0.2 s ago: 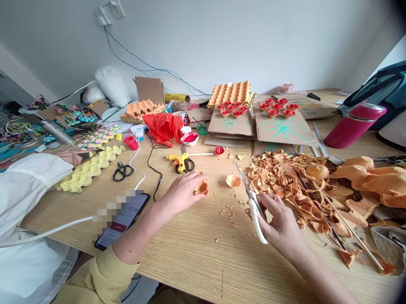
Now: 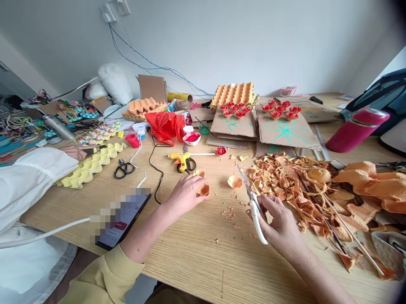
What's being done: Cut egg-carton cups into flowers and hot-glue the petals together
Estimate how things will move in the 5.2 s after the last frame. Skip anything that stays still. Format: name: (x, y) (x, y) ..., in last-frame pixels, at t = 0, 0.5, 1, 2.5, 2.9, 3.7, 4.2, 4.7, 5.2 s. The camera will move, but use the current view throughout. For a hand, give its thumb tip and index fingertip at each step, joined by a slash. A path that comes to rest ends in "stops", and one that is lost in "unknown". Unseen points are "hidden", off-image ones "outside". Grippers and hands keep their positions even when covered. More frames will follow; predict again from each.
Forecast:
white-handled scissors: (252, 203) (252, 204) (251, 204) (253, 202) (259, 200) (267, 196) (262, 197) (252, 203) (249, 204)
small orange egg-carton cup: (204, 190) (203, 190) (202, 191) (215, 175) (220, 172) stops
orange egg-carton cup: (204, 192) (203, 192) (202, 192) (215, 177) (220, 172) stops
large orange egg-carton cup: (235, 182) (235, 182) (235, 182) (235, 182) (235, 182) (242, 198) (233, 191) (227, 187) (230, 191)
left hand: (206, 197)/(210, 185) (207, 195)/(211, 185) (206, 200)/(206, 182) (215, 182)/(219, 165) (218, 177)/(225, 166) (243, 206)/(242, 200) (234, 193)/(230, 194) (226, 187)/(223, 187) (229, 189)/(224, 194)
right hand: (250, 209)/(257, 218) (248, 210)/(258, 219) (248, 210)/(256, 219) (250, 209)/(260, 219) (255, 206)/(267, 219) (262, 203)/(264, 211) (257, 203)/(263, 212) (251, 209)/(262, 216) (248, 210)/(259, 217)

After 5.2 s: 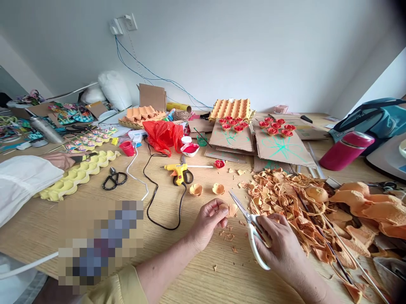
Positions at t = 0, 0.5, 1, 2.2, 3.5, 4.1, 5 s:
white-handled scissors: (250, 225) (252, 222) (245, 225) (244, 229) (245, 233) (246, 230) (259, 218)
large orange egg-carton cup: (231, 210) (231, 209) (229, 205) (237, 215) (238, 219) (233, 217) (235, 228)
left hand: (230, 208)/(224, 213) (229, 207)/(224, 211) (229, 206)/(224, 207) (237, 214)/(234, 217) (240, 220)/(234, 222) (234, 217)/(232, 217) (238, 219)/(230, 229)
right hand: (249, 231)/(261, 240) (251, 229)/(262, 239) (248, 234)/(255, 239) (245, 239)/(251, 236) (245, 243)/(252, 243) (247, 239)/(256, 247) (248, 234)/(252, 229)

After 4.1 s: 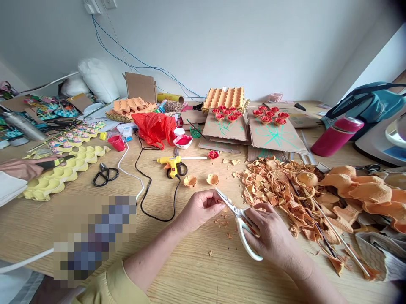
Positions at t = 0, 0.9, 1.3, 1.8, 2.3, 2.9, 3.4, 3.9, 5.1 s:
white-handled scissors: (239, 217) (252, 205) (249, 203) (256, 200) (256, 202) (250, 207) (243, 221) (239, 218) (236, 221)
large orange egg-carton cup: (226, 205) (229, 216) (231, 227) (233, 219) (232, 211) (219, 197) (214, 190) (214, 190) (216, 198)
left hand: (228, 205)/(225, 206) (231, 207)/(224, 217) (238, 218)/(230, 225) (240, 226)/(237, 206) (239, 225)/(236, 202) (227, 205)/(220, 187) (215, 197)/(213, 179) (218, 196)/(213, 182) (224, 204)/(217, 192)
right hand: (241, 225)/(249, 232) (241, 221)/(245, 215) (235, 223)/(236, 208) (237, 219)/(243, 204) (239, 221)/(244, 212) (239, 219)/(239, 218) (250, 217)/(238, 244) (231, 226)/(239, 235) (234, 233)/(233, 235)

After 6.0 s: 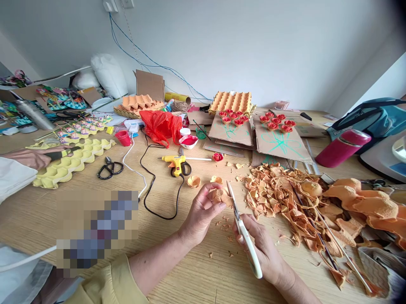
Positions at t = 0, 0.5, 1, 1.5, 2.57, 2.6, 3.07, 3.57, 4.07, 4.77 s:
white-handled scissors: (240, 225) (241, 226) (241, 222) (251, 209) (261, 204) (261, 204) (267, 199) (267, 204) (252, 215) (240, 215)
large orange egg-carton cup: (219, 197) (219, 195) (219, 194) (225, 199) (233, 216) (232, 215) (236, 219) (230, 213) (229, 204) (225, 198)
left hand: (227, 203)/(220, 189) (225, 202)/(220, 187) (224, 200)/(218, 185) (229, 207)/(222, 191) (234, 214)/(237, 207) (234, 214)/(237, 207) (236, 222)/(232, 214) (234, 213)/(230, 209) (230, 205)/(227, 206) (226, 199)/(224, 200)
right hand: (237, 233)/(238, 240) (236, 233)/(240, 244) (239, 232)/(235, 237) (242, 222)/(239, 217) (241, 225)/(247, 209) (242, 225)/(247, 208) (247, 216)/(252, 205) (250, 218)/(257, 214) (249, 224)/(254, 228) (243, 225)/(248, 224)

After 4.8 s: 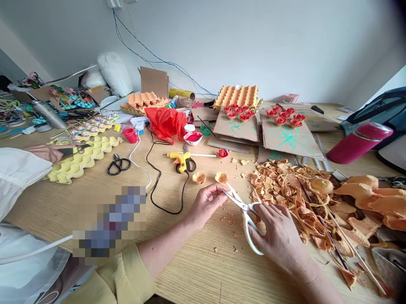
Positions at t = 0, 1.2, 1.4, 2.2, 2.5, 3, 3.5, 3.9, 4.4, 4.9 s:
white-handled scissors: (245, 211) (246, 218) (246, 219) (245, 221) (246, 220) (257, 211) (258, 206) (265, 202) (262, 207) (250, 217)
large orange egg-carton cup: (230, 194) (238, 205) (238, 206) (235, 206) (232, 203) (231, 208) (233, 217) (239, 208) (232, 200) (225, 190)
left hand: (231, 195)/(229, 196) (238, 204)/(240, 205) (239, 205)/(240, 207) (233, 206)/(236, 209) (232, 207)/(231, 206) (235, 208)/(231, 193) (244, 231)/(244, 204) (244, 223)/(243, 194) (239, 210)/(234, 188) (229, 198)/(225, 179)
right hand: (248, 221)/(253, 220) (246, 230)/(253, 231) (246, 230)/(255, 234) (245, 233)/(255, 235) (245, 231)/(255, 235) (250, 218)/(258, 224) (242, 222)/(246, 212) (245, 218)/(251, 208) (246, 217)/(249, 214) (255, 221)/(239, 233)

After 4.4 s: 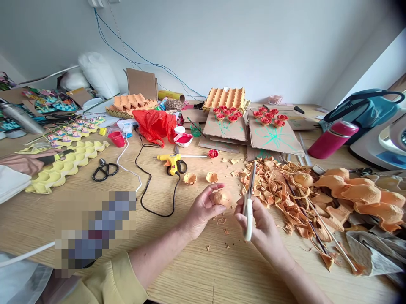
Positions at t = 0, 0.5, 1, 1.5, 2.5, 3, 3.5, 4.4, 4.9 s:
white-handled scissors: (249, 203) (238, 214) (234, 215) (233, 216) (234, 217) (234, 217) (235, 218) (242, 209) (252, 204)
large orange egg-carton cup: (221, 198) (214, 189) (213, 190) (214, 193) (215, 194) (214, 193) (214, 192) (217, 193) (225, 213)
left hand: (228, 207)/(223, 187) (218, 196)/(214, 178) (218, 196)/(213, 181) (221, 199)/(216, 184) (223, 202)/(217, 186) (223, 202)/(217, 186) (224, 201)/(216, 184) (223, 203)/(218, 183) (228, 205)/(222, 202)
right hand: (235, 214)/(238, 211) (243, 217)/(229, 230) (228, 223)/(232, 229) (228, 225)/(232, 231) (231, 227)/(231, 230) (231, 226)/(231, 230) (231, 226)/(232, 230) (232, 219)/(236, 222) (232, 218)/(238, 211)

